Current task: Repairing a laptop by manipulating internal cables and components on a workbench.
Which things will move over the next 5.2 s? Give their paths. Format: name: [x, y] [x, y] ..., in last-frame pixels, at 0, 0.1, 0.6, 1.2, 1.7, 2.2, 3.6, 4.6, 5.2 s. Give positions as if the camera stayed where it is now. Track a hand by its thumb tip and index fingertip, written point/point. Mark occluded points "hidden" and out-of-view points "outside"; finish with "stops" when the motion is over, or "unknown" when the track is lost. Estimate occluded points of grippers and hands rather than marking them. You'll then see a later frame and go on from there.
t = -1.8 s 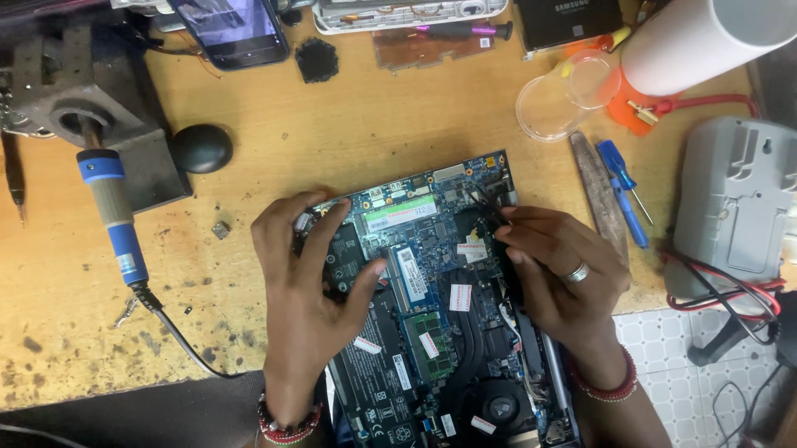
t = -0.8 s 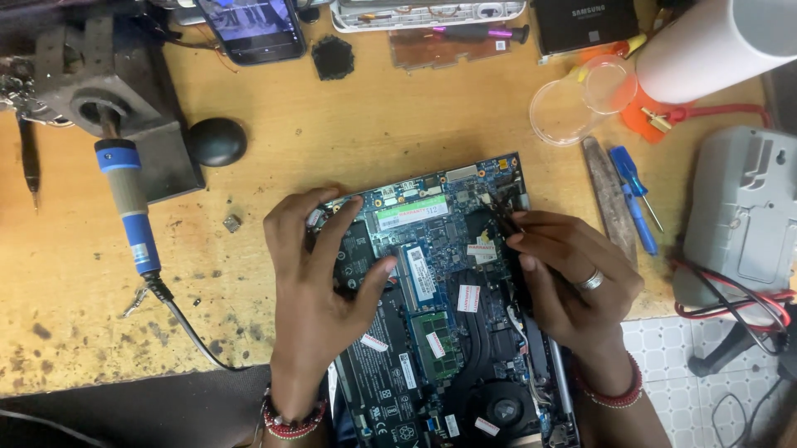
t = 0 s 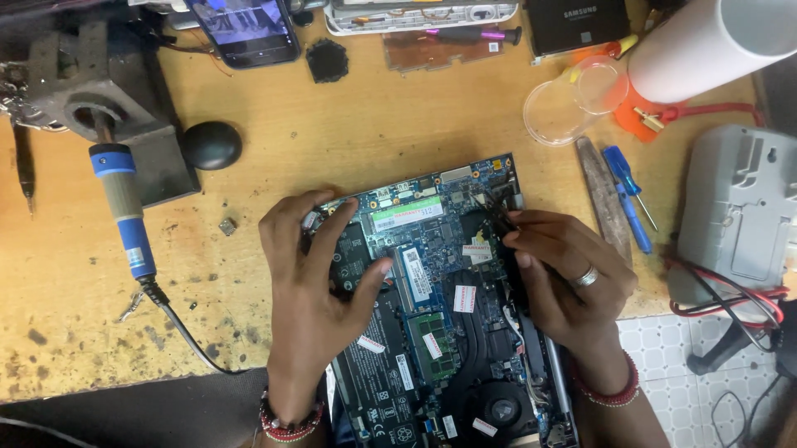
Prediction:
black tweezers: [509, 225] [510, 225] [509, 225] [532, 254] [568, 264] [582, 273] [590, 271] [602, 286] [549, 263]
left hand: [396, 255]/[359, 206] [396, 256]/[359, 205] [393, 256]/[359, 206] [385, 264]/[348, 215] [378, 261]/[343, 216] [372, 262]/[338, 215] [370, 262]/[344, 216] [375, 257]/[349, 209] [363, 261]/[338, 216]
right hand: [513, 251]/[509, 245] [513, 249]/[510, 246] [512, 248]/[511, 247] [520, 259]/[524, 250] [546, 249]/[567, 240] [565, 243]/[579, 242] [559, 249]/[549, 203] [564, 243]/[578, 223] [533, 262]/[541, 218]

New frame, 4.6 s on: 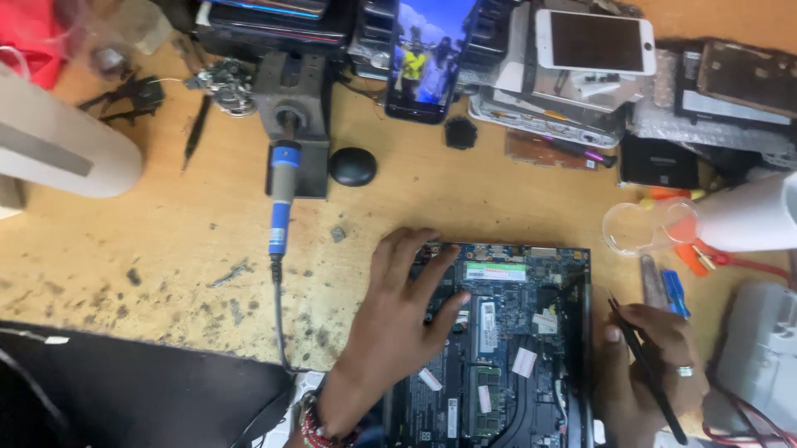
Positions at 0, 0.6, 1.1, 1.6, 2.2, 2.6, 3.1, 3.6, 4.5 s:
black tweezers: [646, 370] [607, 337] [583, 328] [582, 332] stops
left hand: [466, 292]/[456, 247] [447, 294]/[438, 251] [447, 295]/[441, 250] [450, 293]/[440, 250] [453, 289]/[444, 249] stops
right hand: [615, 325]/[631, 310] [593, 332]/[602, 298] [560, 328]/[569, 313] [557, 328]/[571, 318] [557, 330]/[570, 319] [557, 329]/[571, 319] [559, 330]/[561, 307] stops

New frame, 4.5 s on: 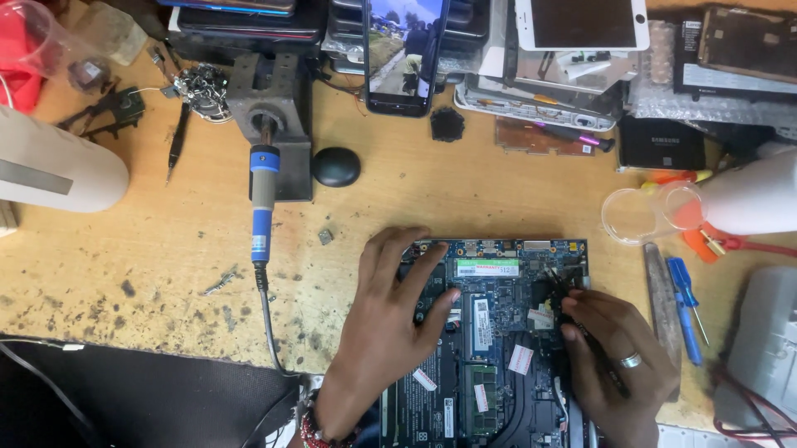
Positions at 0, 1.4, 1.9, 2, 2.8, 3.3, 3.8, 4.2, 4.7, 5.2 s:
right hand: [561, 328]/[565, 309] [562, 329]/[565, 308] [563, 329]/[565, 309] [562, 328]/[565, 308] [563, 326]/[566, 307] [564, 324]/[567, 305] [569, 322]/[571, 298] [568, 321]/[571, 299] [570, 318]/[573, 296] [573, 315]/[575, 295]

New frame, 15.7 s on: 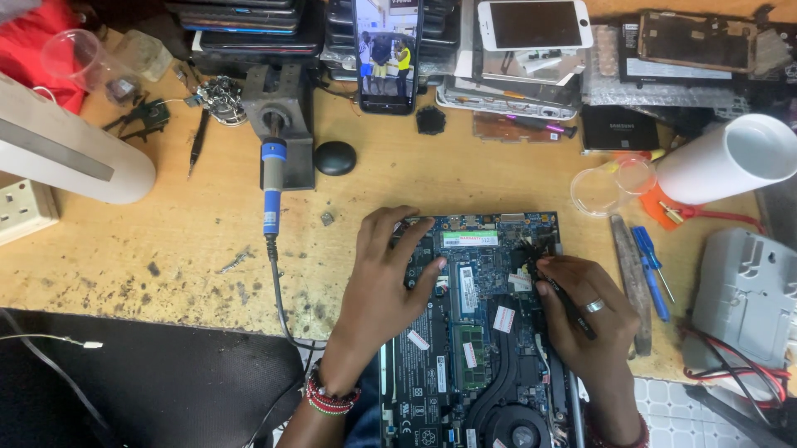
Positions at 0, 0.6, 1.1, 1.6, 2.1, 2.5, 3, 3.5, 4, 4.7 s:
black tweezers: [558, 289] [558, 289] [556, 288] [565, 288] [558, 293] [558, 292] [553, 287] [544, 279] stops
right hand: [539, 287]/[540, 267] [538, 287]/[539, 268] [538, 288]/[540, 268] [541, 284]/[558, 276] [539, 286]/[548, 277] stops

